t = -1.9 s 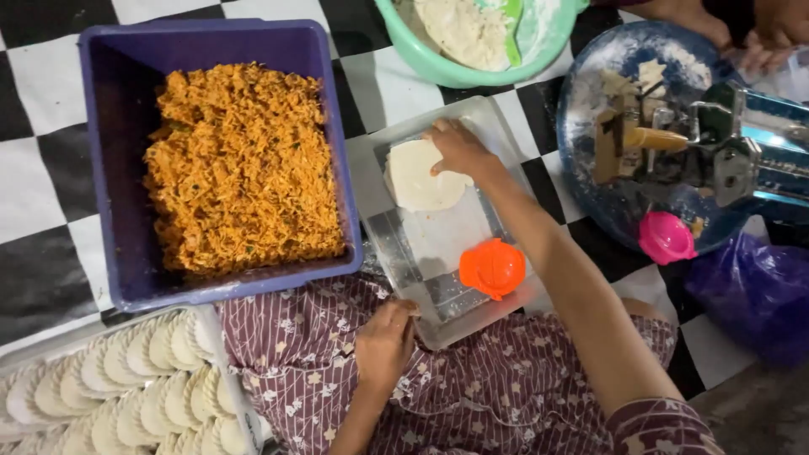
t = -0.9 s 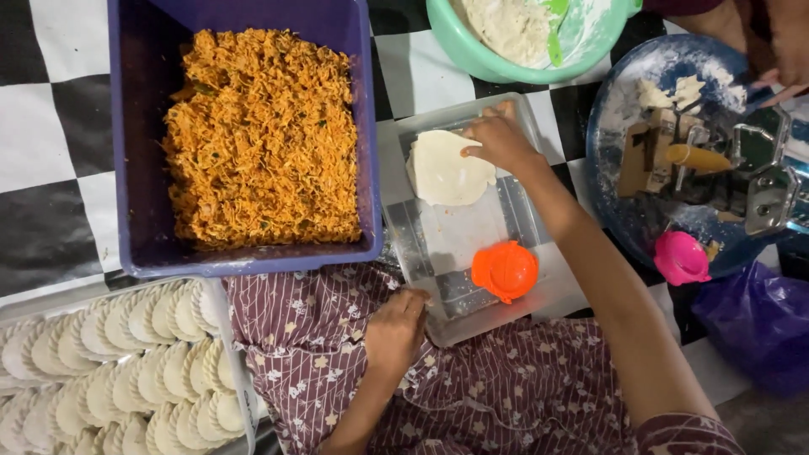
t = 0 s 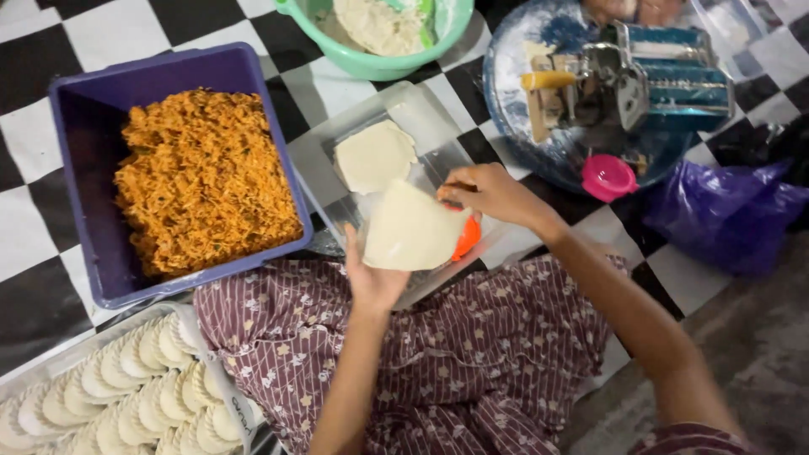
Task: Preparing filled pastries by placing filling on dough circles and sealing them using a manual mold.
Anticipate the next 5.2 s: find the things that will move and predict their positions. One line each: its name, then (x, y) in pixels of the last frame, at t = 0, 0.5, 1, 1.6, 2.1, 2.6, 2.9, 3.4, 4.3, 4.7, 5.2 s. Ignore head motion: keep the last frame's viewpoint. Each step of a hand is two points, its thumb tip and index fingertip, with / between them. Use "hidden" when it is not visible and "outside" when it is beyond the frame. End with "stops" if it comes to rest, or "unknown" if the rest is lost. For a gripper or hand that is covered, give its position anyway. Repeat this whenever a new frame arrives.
dough wrapper / filled pastry: (412, 229) (370, 281) (410, 274) (411, 266) (406, 272) (417, 268) (395, 272) (398, 263) (417, 257) (409, 252) (406, 245)
orange pastry mold: (469, 235) (401, 231) (426, 210) stops
left hand: (343, 221)/(384, 203) (346, 282)/(362, 272) (403, 268)/(402, 271) (404, 287)/(390, 264) (383, 274)/(391, 274) (403, 270)/(402, 268) (369, 256)/(384, 253) (361, 262)/(376, 253) (380, 258)/(390, 250) (384, 249)/(389, 239) (378, 254)/(377, 250)
right hand: (446, 194)/(445, 194) (393, 232)/(416, 192) (423, 248)/(419, 246) (431, 236)/(430, 226) (423, 248)/(419, 246) (430, 235)/(428, 230) (438, 205)/(413, 218) (418, 235)/(416, 234) (435, 234)/(433, 237) (433, 216)/(424, 230) (426, 219)/(423, 214)

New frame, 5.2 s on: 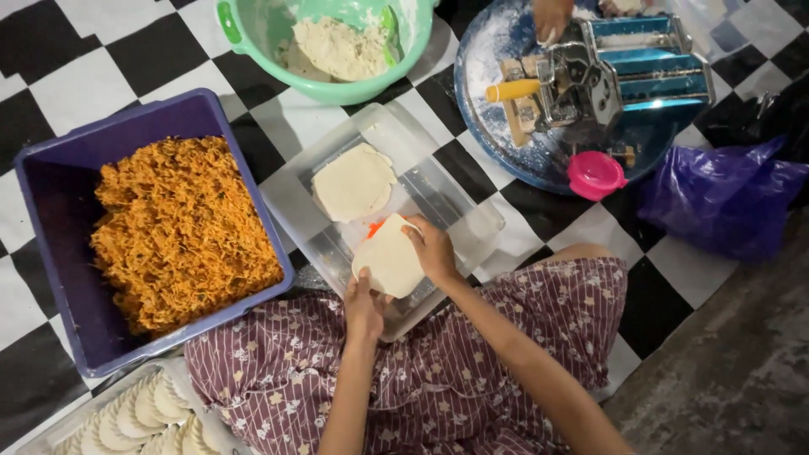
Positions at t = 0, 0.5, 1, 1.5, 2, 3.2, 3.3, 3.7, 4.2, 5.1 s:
dough wrapper / filled pastry: (389, 258) (380, 245) (383, 246) (383, 244) (385, 244) (389, 251) (386, 252) (400, 251) (400, 249) (391, 224)
orange pastry mold: (374, 229) (374, 229) (374, 229) (374, 229) hidden (351, 285) (345, 287) hidden hidden (352, 282)
left hand: (362, 270)/(362, 265) (349, 258)/(350, 251) (362, 251)/(356, 264) (370, 258)/(355, 261) (368, 258)/(358, 263) (360, 240)/(369, 243) (357, 243)/(368, 243) (362, 242)/(372, 242) (381, 235)/(385, 240) (357, 244)/(370, 240)
right hand: (405, 230)/(403, 223) (399, 222)/(394, 215) (412, 218)/(412, 216) (404, 229)/(402, 224) (408, 226)/(407, 219) (396, 223)/(400, 228) (397, 215)/(405, 208) (186, 259)/(153, 219) (228, 268)/(209, 254) (210, 230)/(205, 221)

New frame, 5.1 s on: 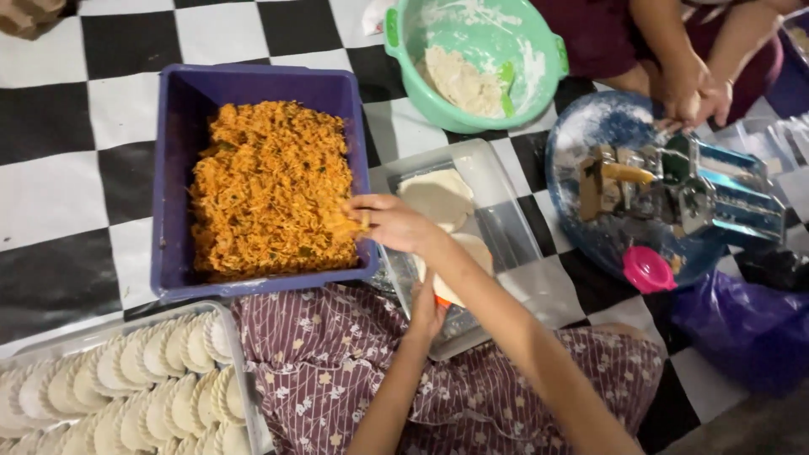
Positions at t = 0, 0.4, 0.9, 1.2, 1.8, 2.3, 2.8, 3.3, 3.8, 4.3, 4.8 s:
dough wrapper / filled pastry: (465, 259) (455, 274) (455, 278) (460, 279) (461, 279) (465, 284) stops
orange pastry mold: (442, 301) (441, 306) (441, 311) (445, 313) stops
pinch of orange shredded filling: (346, 221) (461, 270) (467, 268) (471, 288) (467, 277) (476, 281) (474, 280) (476, 282) (476, 283) (481, 285) (482, 286)
right hand: (348, 212)/(342, 202) (469, 275)/(452, 264) (465, 276)/(459, 273) (474, 296)/(470, 297) (469, 297)/(467, 297) (488, 289)/(473, 274) (474, 289)/(473, 270) (488, 281)/(481, 268) (478, 290)/(478, 260) (489, 292)/(487, 262) (494, 288)/(492, 264)

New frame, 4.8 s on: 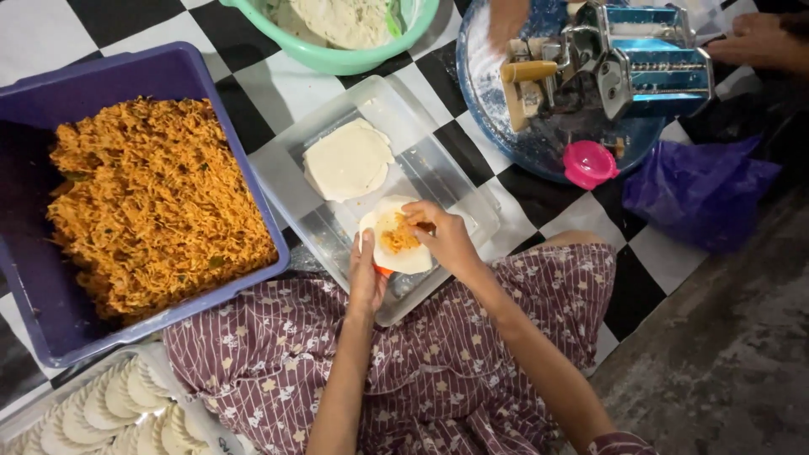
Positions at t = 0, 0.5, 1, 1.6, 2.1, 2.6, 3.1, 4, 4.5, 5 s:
pink pastry mold: (589, 164) (589, 164) (589, 164) (589, 164) (589, 164) (589, 164) (589, 164) (589, 164) (587, 163) (657, 132)
left hand: (363, 235)/(369, 229) (365, 236)/(366, 229) (364, 235)/(368, 228) (365, 236)/(372, 229) (362, 237)/(367, 229) (364, 237)/(371, 228) (363, 235)/(369, 228) (362, 233)/(366, 225) (360, 236)/(368, 232) (363, 249)/(373, 246)
right hand: (413, 233)/(404, 208) (524, 189)/(543, 169) (408, 241)/(414, 218) (414, 244)/(413, 220) (414, 246)/(399, 230) (415, 242)/(405, 218) (416, 234)/(410, 217) (511, 189)/(507, 178) (573, 183)/(588, 170) (663, 136)/(666, 128)

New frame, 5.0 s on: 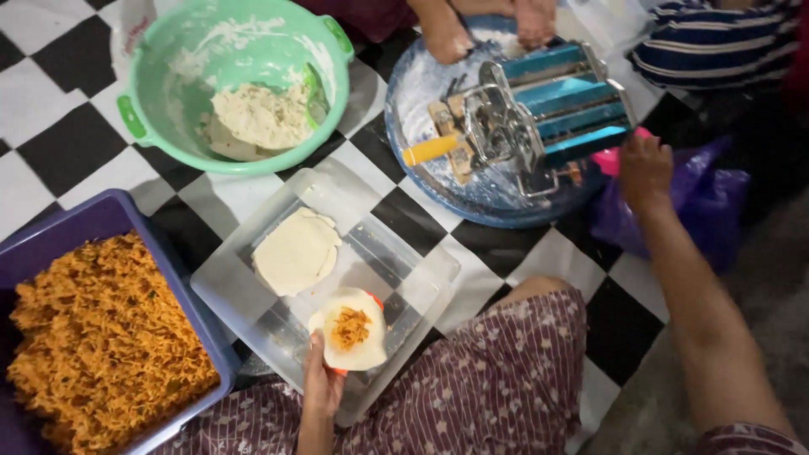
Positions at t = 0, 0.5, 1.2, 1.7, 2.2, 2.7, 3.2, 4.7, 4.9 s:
dough wrapper / filled pastry: (350, 330) (343, 329) (317, 330) (328, 303) (342, 350) (334, 362) (327, 372) hidden hidden
orange pastry mold: (339, 369) (335, 370) (333, 328) (343, 329) (335, 370) (342, 362) (307, 347) (319, 356) (308, 362)
pink pastry mold: (618, 154) (599, 157) (574, 203) stops
left hand: (315, 337)/(331, 327) (306, 339)/(324, 322) (292, 334)/(319, 311) (346, 345)/(338, 318) (366, 359)/(338, 350) (355, 359)/(345, 342) (305, 331)/(315, 327) (292, 348)/(315, 339) (279, 352)/(309, 341)
right hand: (631, 153)/(632, 145) (590, 168)/(595, 163) (316, 354)/(315, 314) (358, 320)/(348, 309) (375, 304)/(351, 338) (320, 333)/(313, 329) (318, 361)/(313, 343) (334, 314)/(326, 314) (318, 382)/(321, 337)

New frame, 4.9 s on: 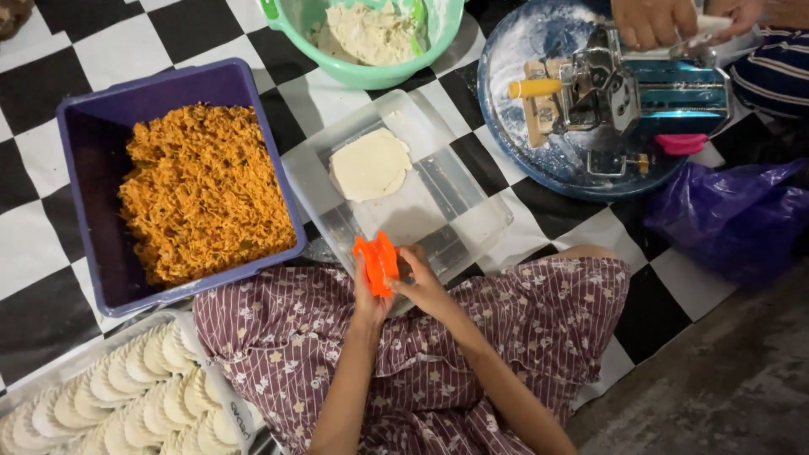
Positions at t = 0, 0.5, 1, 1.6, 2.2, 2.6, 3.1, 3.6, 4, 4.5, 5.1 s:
dough wrapper / filled pastry: hidden hidden hidden (409, 261) (422, 255) (413, 265) (391, 250) (391, 251) (395, 253) (399, 255) (398, 262)
orange pastry mold: (377, 264) (390, 272) (429, 292) (408, 260) (423, 251) (432, 252) (445, 231) stops
left hand: (358, 246)/(380, 248) (366, 247)/(394, 252) (435, 280)/(428, 263) (400, 250)/(398, 247) (404, 254)/(406, 245) (403, 267)/(409, 255) (388, 257)/(383, 243) (391, 259)/(381, 242) (393, 261)/(387, 245) (399, 260)/(395, 245) (392, 260)/(397, 253)
right hand: (385, 280)/(392, 247) (394, 271)/(397, 262) (421, 261)/(429, 269) (419, 248)/(423, 240) (441, 240)/(436, 227) (433, 247)/(430, 231) (421, 260)/(425, 253) (405, 275)/(410, 275) (414, 275)/(414, 274) (420, 268)/(421, 262) (418, 270)/(419, 263)

